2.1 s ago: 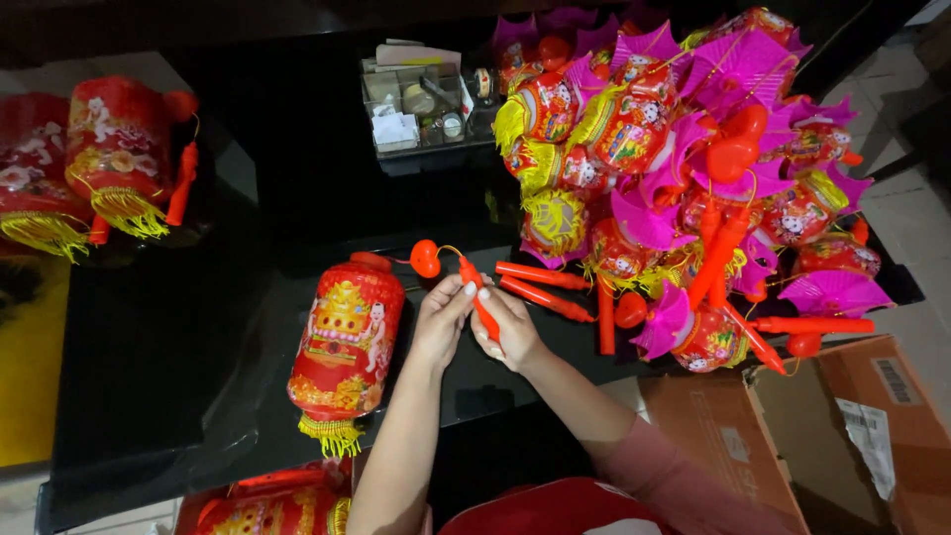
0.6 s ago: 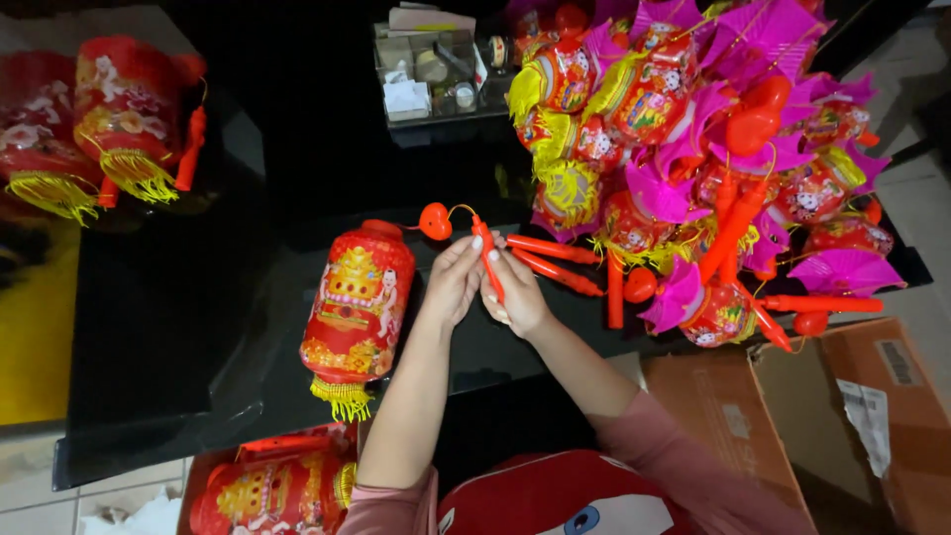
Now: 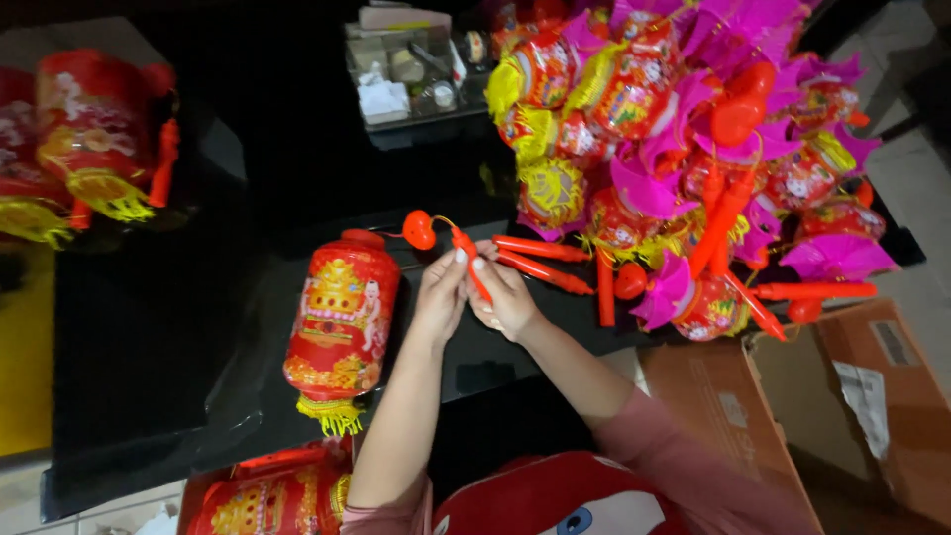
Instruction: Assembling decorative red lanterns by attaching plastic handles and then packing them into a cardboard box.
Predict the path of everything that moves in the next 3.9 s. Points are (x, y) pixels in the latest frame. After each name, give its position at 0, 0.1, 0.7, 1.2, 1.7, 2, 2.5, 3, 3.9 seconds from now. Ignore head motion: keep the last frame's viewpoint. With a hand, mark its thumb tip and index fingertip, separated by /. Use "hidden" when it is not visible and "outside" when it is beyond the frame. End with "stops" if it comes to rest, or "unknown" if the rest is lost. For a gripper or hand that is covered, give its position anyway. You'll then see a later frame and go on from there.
red plastic lantern handle: (473, 267) (473, 266) (471, 271) (474, 274) (472, 279) (457, 259) (464, 261) (461, 237) (466, 244)
left hand: (466, 247)/(482, 237) (465, 247)/(481, 236) (461, 252)/(478, 238) (460, 253)/(474, 241) (456, 257)/(467, 242) (439, 248)/(457, 234) (437, 245)/(454, 230) (440, 224)/(456, 210) (439, 229)/(453, 215)
right hand: (479, 260)/(471, 288) (478, 261)/(470, 286) (472, 262)/(469, 287) (476, 264)/(472, 287) (480, 262)/(471, 302) (476, 281)/(470, 301) (487, 274)/(479, 305) (487, 267)/(481, 283) (487, 265)/(486, 273)

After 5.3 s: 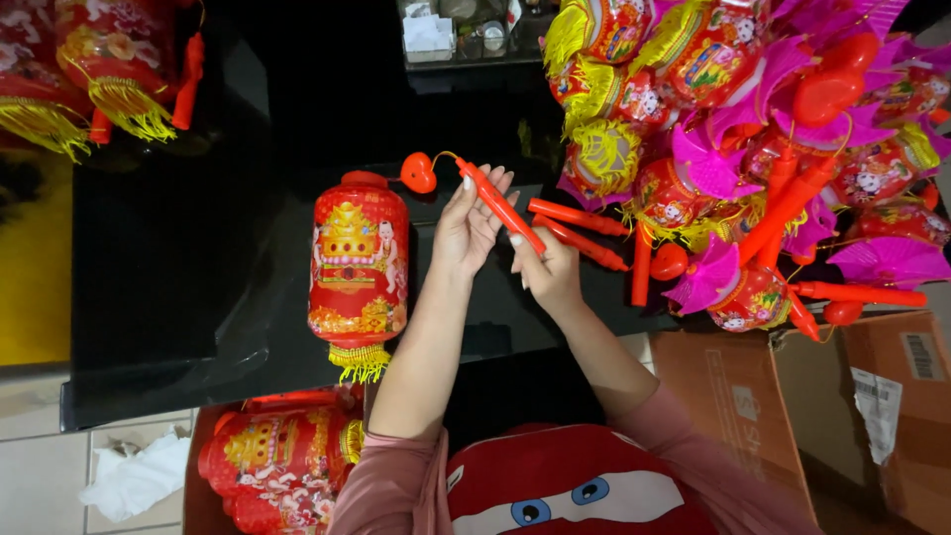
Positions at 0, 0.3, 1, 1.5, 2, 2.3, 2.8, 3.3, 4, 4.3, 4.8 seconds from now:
red plastic lantern handle: (502, 208) (501, 208) (492, 240) (490, 177) (500, 209) (494, 204) (491, 186) (527, 172) (496, 209) stops
blue and white battery: hidden hidden hidden (472, 238) (477, 206) (473, 200) (474, 196) stops
left hand: (470, 179)/(487, 169) (471, 180)/(488, 169) (454, 173)/(478, 169) (464, 174)/(495, 175) (455, 172)/(483, 167) (458, 176)/(481, 163) (455, 180)/(460, 177) (471, 185)/(472, 171) (454, 181)/(462, 163) stops
right hand: (513, 241)/(514, 247) (509, 235)/(522, 213) (503, 255)/(497, 246) (478, 159)/(493, 169) (484, 209)/(495, 194) (475, 215)/(485, 196) (494, 202)/(504, 178) (508, 175)/(513, 161) (502, 224)/(505, 214) (500, 227)/(509, 214) (508, 225)/(521, 215)

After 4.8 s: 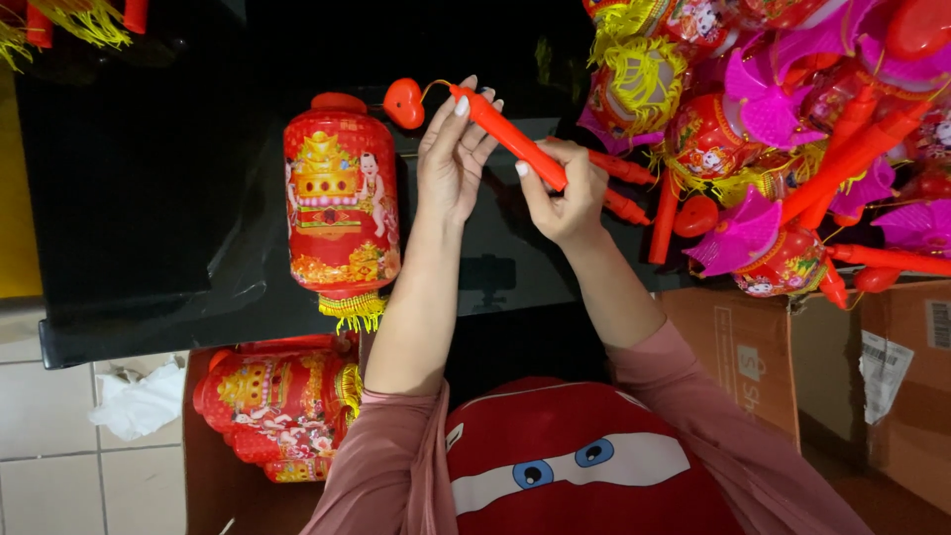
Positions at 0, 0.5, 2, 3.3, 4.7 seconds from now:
red cylindrical lantern with yellow tassel: (342, 199) (342, 199) (342, 199) (356, 188) (477, 133)
red plastic lantern handle: (514, 141) (510, 131) (504, 128) (527, 115) (589, 113)
left hand: (465, 109)/(472, 81) (463, 101)/(469, 76) (463, 96)/(462, 72) (423, 236)/(284, 173) (426, 166)/(448, 104)
right hand: (525, 163)/(542, 153) (525, 160)/(542, 147) (517, 160)/(535, 145) (543, 143)/(541, 133) (608, 103)/(578, 98)

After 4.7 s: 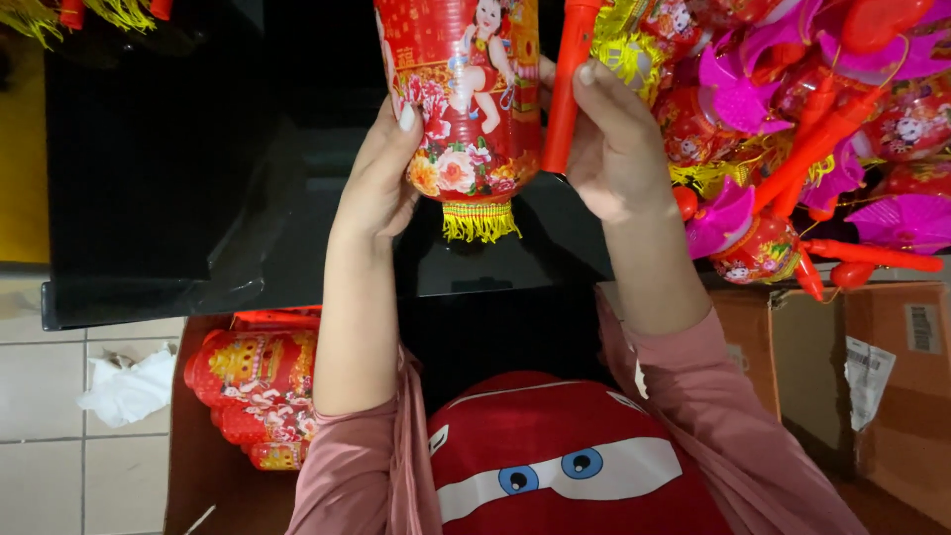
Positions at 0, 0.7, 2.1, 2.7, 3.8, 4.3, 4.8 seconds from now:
red cylindrical lantern with yellow tassel: (464, 92) (492, 195) (402, 205) (229, 507) (246, 503) stops
red plastic lantern handle: (568, 86) (581, 215) (445, 154) (219, 454) hidden hidden hidden
left hand: (417, 122)/(442, 79) (466, 187)/(453, 181) (392, 240)/(357, 204) (231, 519)/(215, 528) (195, 294)/(90, 315) unknown
right hand: (583, 75)/(558, 73) (574, 204)/(576, 200) (459, 191)/(448, 145) (254, 463)/(213, 434) (323, 241)/(302, 220) (370, 186)/(355, 172) (364, 187)/(351, 170)

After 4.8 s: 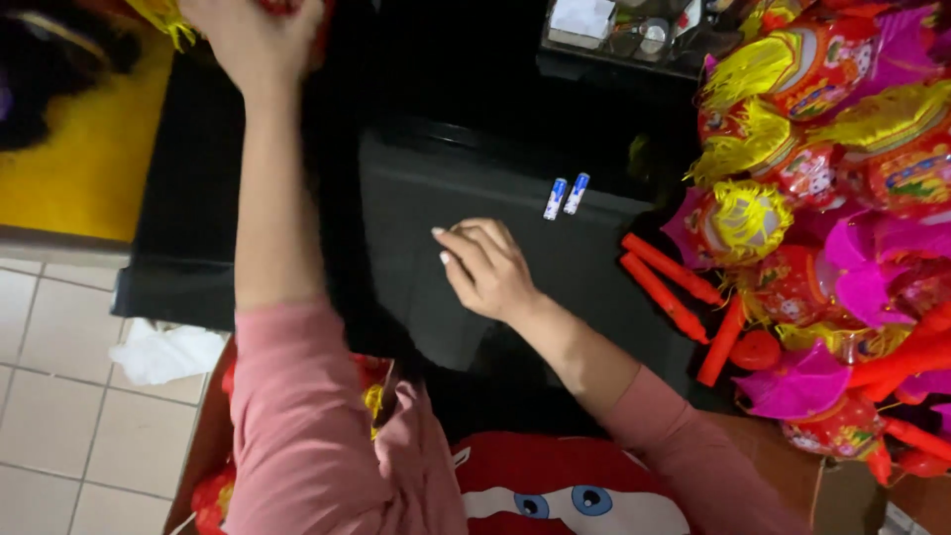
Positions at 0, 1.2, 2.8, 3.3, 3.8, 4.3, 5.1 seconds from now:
red cylindrical lantern with yellow tassel and handle: (275, 15) (607, 270) (621, 224) (639, 263) (566, 232) (581, 264) (568, 272)
left hand: outside (577, 387)/(590, 328) (627, 297)/(592, 244) (551, 385)/(545, 217) (543, 280)/(526, 208) (541, 308)/(549, 237) (489, 279)/(537, 262)
right hand: (447, 252)/(439, 233) (677, 292)/(728, 175) (708, 224)/(766, 171) (638, 296)/(740, 156) (648, 285)/(648, 221) (697, 254)/(688, 206) (673, 292)/(629, 262)

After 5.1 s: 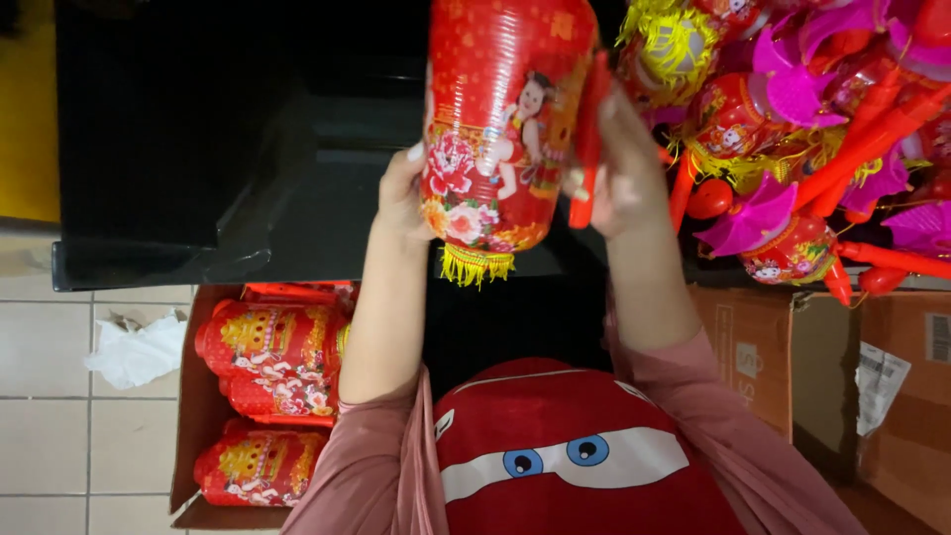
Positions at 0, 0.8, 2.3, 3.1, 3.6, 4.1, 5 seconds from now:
red cylindrical lantern with yellow tassel and handle: (502, 119) (482, 78) (541, 125) (464, 109) (438, 110) (451, 103) (498, 118)
left hand: (426, 149)/(473, 127) (432, 120)/(469, 79) (486, 139)/(495, 50) (418, 132)/(467, 95) (373, 105)/(437, 97) (383, 94)/(447, 90) (487, 202)/(465, 87)
right hand: (604, 101)/(559, 89) (635, 68)/(626, 10) (627, 146)/(623, 96) (600, 98)/(563, 98) (636, 81)/(582, 75) (611, 80)/(576, 66) (589, 123)/(587, 94)

